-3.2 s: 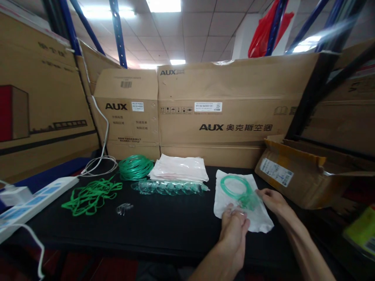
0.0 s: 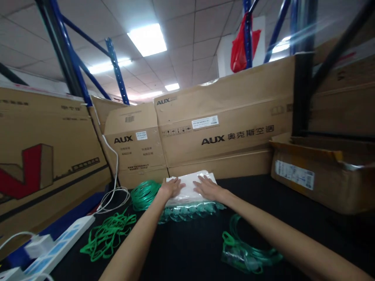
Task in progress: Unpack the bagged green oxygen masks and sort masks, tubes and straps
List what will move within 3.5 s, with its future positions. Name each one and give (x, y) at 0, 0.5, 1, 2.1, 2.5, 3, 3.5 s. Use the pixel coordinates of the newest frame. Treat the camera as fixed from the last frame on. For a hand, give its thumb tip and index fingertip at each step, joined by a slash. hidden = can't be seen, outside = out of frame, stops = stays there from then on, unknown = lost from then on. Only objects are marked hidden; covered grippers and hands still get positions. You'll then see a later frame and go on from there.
coiled green oxygen tube: (255, 238) (255, 238) (255, 236) (254, 233) (248, 232) (243, 230) (243, 243)
translucent green oxygen mask: (240, 256) (240, 256) (245, 262) (228, 269) (219, 276) (192, 259) (205, 250)
green elastic strap: (229, 240) (229, 240) (232, 241) (231, 257) (223, 261) outside (201, 254)
left hand: (183, 190)/(182, 184) (186, 183)/(185, 177) (250, 280)/(259, 270) (231, 269)/(237, 259) (219, 275)/(228, 265) (199, 264)/(200, 252) (213, 253)/(212, 238)
right hand: (194, 193)/(194, 185) (205, 184)/(203, 180) (261, 265)/(256, 264) (247, 263)/(240, 266) (237, 267)/(233, 270) (233, 272)/(222, 254) outside/(213, 252)

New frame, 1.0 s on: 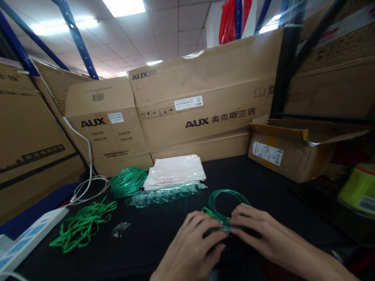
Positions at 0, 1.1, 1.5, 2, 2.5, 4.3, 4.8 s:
coiled green oxygen tube: (229, 206) (229, 204) (223, 204) (219, 203) (217, 215) (203, 201) (117, 163)
translucent green oxygen mask: (219, 229) (204, 236) (196, 243) (172, 234) (184, 225) hidden hidden
green elastic strap: (209, 213) (208, 226) (201, 230) (189, 249) (181, 228) hidden hidden
left hand: (221, 244)/(229, 234) (207, 236)/(212, 228) (196, 243)/(204, 234) (177, 238)/(178, 227) (189, 228)/(189, 214) (200, 202)/(201, 186) (127, 168)/(127, 166)
right hand: (231, 229)/(227, 229) (221, 229)/(214, 233) (212, 233)/(209, 236) (208, 239)/(199, 225) (199, 263)/(192, 225) unknown

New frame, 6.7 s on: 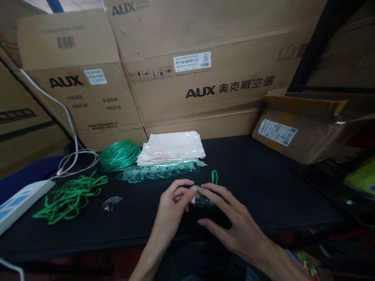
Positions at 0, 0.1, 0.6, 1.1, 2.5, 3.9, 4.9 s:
translucent green oxygen mask: (203, 198) (205, 198) (205, 196) (208, 198) (215, 197) (213, 194) (212, 192)
green elastic strap: (214, 179) (212, 178) (206, 179) (204, 179) (198, 182) (211, 209) (208, 208)
small metal nose clip: (194, 199) (196, 198) (197, 196) (202, 197) (203, 191) (203, 194) (200, 190)
left hand: (197, 188)/(194, 185) (197, 187)/(195, 184) (194, 190)/(195, 183) (199, 202)/(200, 184) (203, 196)/(204, 200) (206, 201)/(207, 187) (202, 196)/(201, 184)
right hand: (205, 216)/(199, 191) (207, 207)/(198, 190) (204, 198)/(199, 189) (203, 201)/(200, 188) (205, 196)/(201, 190) (208, 193)/(206, 193) (206, 194)/(208, 191)

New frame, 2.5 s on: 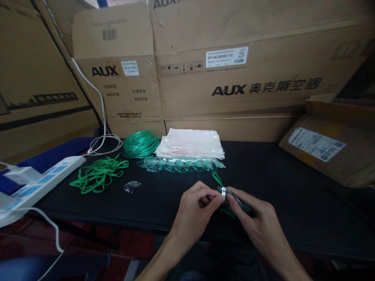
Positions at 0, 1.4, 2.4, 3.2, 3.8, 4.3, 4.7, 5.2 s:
green elastic strap: (219, 182) (233, 212) (228, 210) (232, 214) (236, 220) (228, 222) (224, 216) (224, 215)
small metal nose clip: (223, 192) (228, 194) (225, 190) (227, 195) (229, 201) (219, 205) (173, 195) (137, 188)
left hand: (223, 197)/(223, 201) (227, 202)/(228, 188) (223, 196)/(222, 184) (225, 202)/(226, 191) (228, 208)/(232, 194) (216, 209)/(224, 198) (173, 197)/(172, 196) (135, 194)/(140, 178)
right hand: (225, 197)/(220, 190) (232, 194)/(227, 195) (230, 195)/(229, 193) (235, 192)/(229, 198) (232, 194)/(230, 204) (222, 201)/(222, 204) stops

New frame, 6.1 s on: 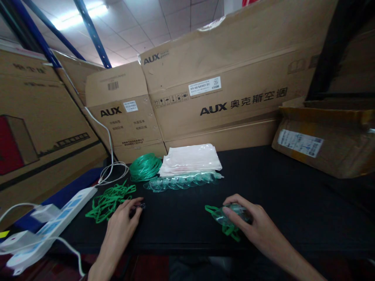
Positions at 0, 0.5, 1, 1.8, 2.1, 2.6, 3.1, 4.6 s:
translucent green oxygen mask: (232, 214) (231, 203) (231, 195) (232, 195) (229, 200) (229, 197) (239, 192) (227, 207)
green elastic strap: (226, 224) (221, 212) (219, 210) (209, 205) (216, 209) (220, 204) (201, 219) (202, 230)
left hand: (140, 205)/(143, 200) (172, 204)/(174, 201) (228, 215)/(229, 211) (195, 210)/(195, 195) (221, 217)/(224, 210) (211, 208)/(214, 211) (180, 195)/(180, 200) (220, 209)/(217, 214)
right hand: (223, 208)/(223, 212) (230, 204)/(227, 197) (231, 200)/(235, 194) (230, 198)/(225, 188) (225, 210)/(225, 196) (225, 206)/(222, 194) (234, 192)/(232, 186) (223, 218)/(219, 203)

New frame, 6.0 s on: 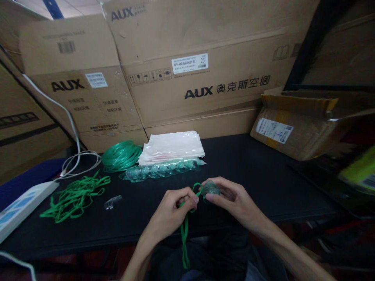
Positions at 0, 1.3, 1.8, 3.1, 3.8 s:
translucent green oxygen mask: (212, 190) (223, 174) (217, 179) (207, 157) (199, 164)
green elastic strap: (185, 226) (185, 234) (123, 192) (82, 192) (82, 192)
left hand: (197, 196)/(195, 211) (202, 200)/(200, 217) (108, 172)/(113, 166) (193, 160)/(195, 157) (194, 164)/(196, 159)
right hand: (206, 198)/(202, 189) (218, 174)/(218, 171) (213, 177)/(212, 174) (206, 160)/(201, 154) (203, 160)/(194, 159)

